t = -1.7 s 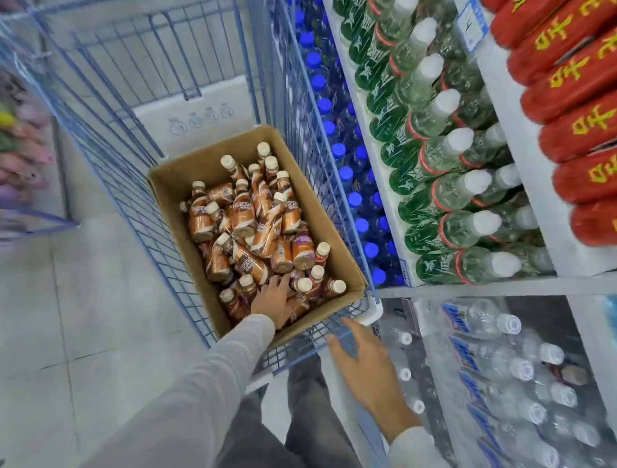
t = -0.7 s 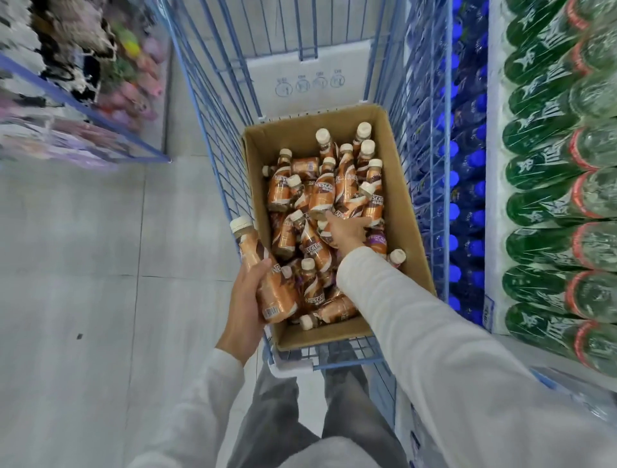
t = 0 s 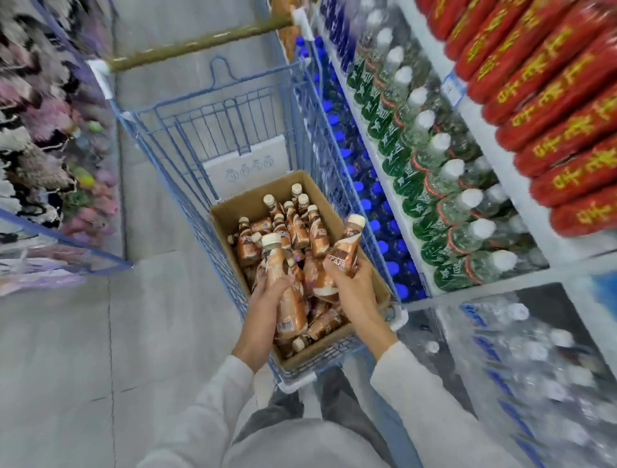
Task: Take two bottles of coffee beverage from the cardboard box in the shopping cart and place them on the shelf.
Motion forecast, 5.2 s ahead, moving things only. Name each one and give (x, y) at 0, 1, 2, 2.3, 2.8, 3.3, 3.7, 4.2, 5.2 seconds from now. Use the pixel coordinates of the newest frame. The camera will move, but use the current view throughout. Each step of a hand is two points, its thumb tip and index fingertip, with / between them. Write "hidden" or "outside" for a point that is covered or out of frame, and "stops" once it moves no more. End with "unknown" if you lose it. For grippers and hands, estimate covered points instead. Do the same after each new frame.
brown Nescafe coffee bottle: (284, 288) outside hidden hidden hidden hidden hidden outside outside
brown Nescafe coffee bottle: (339, 259) outside hidden hidden hidden hidden hidden outside outside
left hand: (298, 276)/(293, 268) outside unknown
right hand: (329, 261)/(349, 257) outside unknown

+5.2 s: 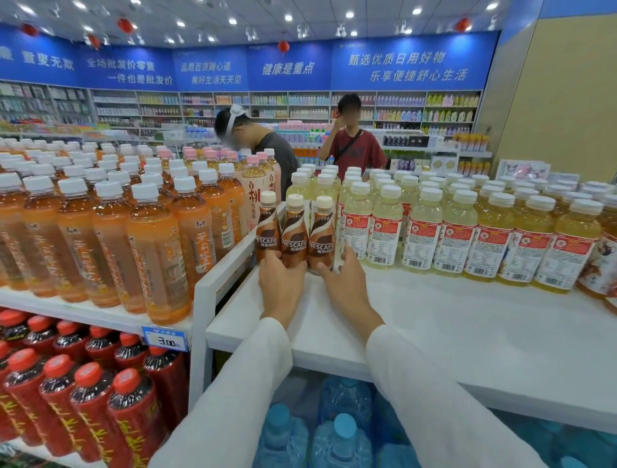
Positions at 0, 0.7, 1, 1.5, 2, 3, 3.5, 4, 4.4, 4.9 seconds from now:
brown Nescafe coffee bottle: hidden hidden hidden outside outside outside hidden outside outside (380, 406)
brown Nescafe coffee bottle: hidden hidden hidden outside outside outside outside outside outside (458, 395)
left hand: (305, 259)/(283, 252) outside/(274, 458) outside outside outside outside unknown
right hand: (321, 264)/(342, 246) (445, 458)/(434, 416) outside outside outside outside outside outside outside (430, 448)/(453, 396)

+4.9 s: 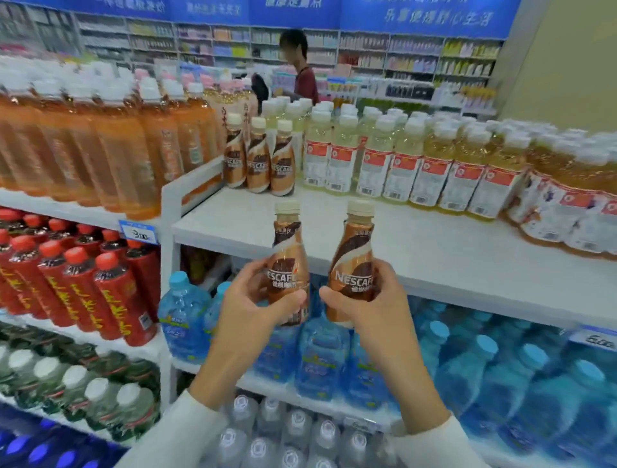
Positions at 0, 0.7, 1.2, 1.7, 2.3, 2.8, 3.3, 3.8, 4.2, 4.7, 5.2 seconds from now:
brown Nescafe coffee bottle: (287, 262) (315, 203) (323, 202) (323, 202) (308, 169) stops
brown Nescafe coffee bottle: (352, 264) (375, 217) (361, 210) (359, 210) (335, 177) stops
left hand: (305, 299)/(281, 262) (329, 236)/(308, 202) (337, 233)/(307, 209) (332, 234)/(305, 212) (313, 195)/(301, 184) (312, 188)/(298, 182) (312, 187)/(295, 179) (301, 200)/(285, 189) (242, 247)/(236, 236) (53, 442)/(47, 429) outside
right hand: (321, 293)/(347, 264) (341, 237)/(377, 215) (337, 239)/(369, 221) (339, 239)/(368, 219) (321, 201)/(341, 188) (318, 194)/(338, 181) (320, 194)/(340, 179) (329, 199)/(341, 191) (302, 249)/(307, 231) (149, 396)/(150, 375) outside

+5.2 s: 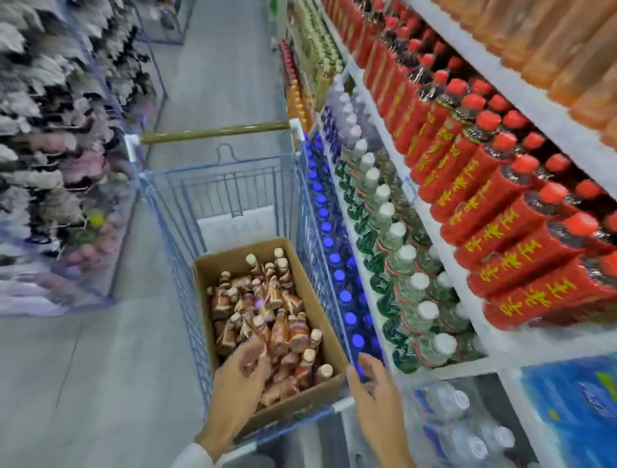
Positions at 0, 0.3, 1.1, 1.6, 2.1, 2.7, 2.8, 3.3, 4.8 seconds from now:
brown Nescafe coffee bottle: (262, 333) (262, 333) (247, 325) (211, 341) (193, 363) (242, 307) (267, 294) (496, 378) hidden
brown Nescafe coffee bottle: hidden hidden hidden (254, 366) (253, 370) (296, 294) (323, 292) outside hidden
left hand: (268, 356)/(268, 345) (248, 346)/(243, 349) (264, 331)/(246, 338) (221, 350)/(213, 346) (205, 375)/(193, 368) (258, 325)/(249, 308) (279, 314)/(270, 294) (499, 416)/(496, 389) unknown
right hand: (347, 370)/(353, 357) (319, 361)/(325, 353) (312, 354)/(316, 345) (270, 365)/(275, 366) (247, 390)/(264, 361) (280, 308)/(297, 298) (302, 305)/(318, 297) (575, 454)/(603, 445) unknown

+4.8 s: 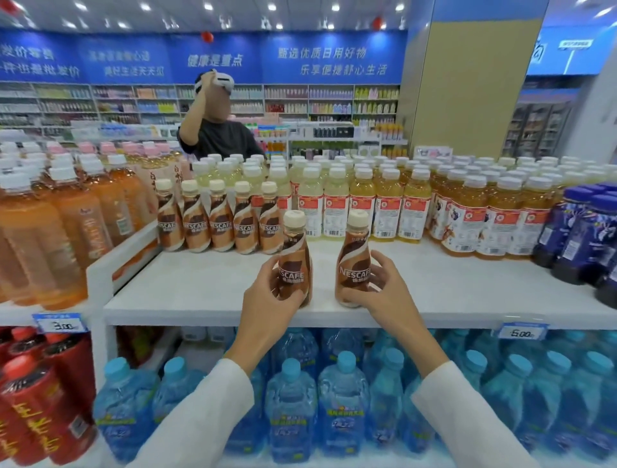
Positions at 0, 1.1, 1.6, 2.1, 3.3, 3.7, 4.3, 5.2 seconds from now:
brown Nescafe coffee bottle: (293, 260) (259, 256) (156, 235) (152, 225) stops
brown Nescafe coffee bottle: (354, 260) (294, 256) (188, 235) (181, 227) stops
left hand: (304, 291)/(290, 256) (272, 286)/(248, 268) (178, 261)/(164, 248) (172, 249)/(157, 243) (169, 247)/(154, 244) (163, 265)/(147, 260) outside/(79, 458) outside
right hand: (339, 292)/(364, 252) (283, 291)/(300, 261) (186, 264)/(200, 244) (178, 255)/(198, 235) (181, 251)/(209, 228) (197, 268)/(216, 248) (185, 425)/(185, 395) outside

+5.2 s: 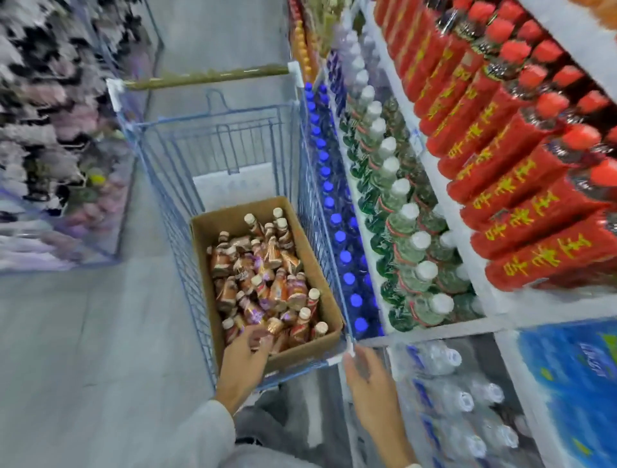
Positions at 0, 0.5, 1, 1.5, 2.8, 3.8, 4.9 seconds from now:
brown Nescafe coffee bottle: (275, 328) (275, 328) (272, 326) (250, 325) (209, 282) outside hidden
brown Nescafe coffee bottle: (280, 290) (280, 290) (280, 290) (280, 290) (265, 289) outside hidden
left hand: (271, 336)/(268, 329) (255, 324)/(254, 333) (270, 320)/(270, 325) (264, 312)/(263, 326) (218, 300)/(215, 299) outside unknown
right hand: (345, 356)/(348, 346) (312, 329)/(315, 323) (303, 316)/(305, 310) (291, 306)/(292, 303) (257, 285)/(257, 289) outside unknown

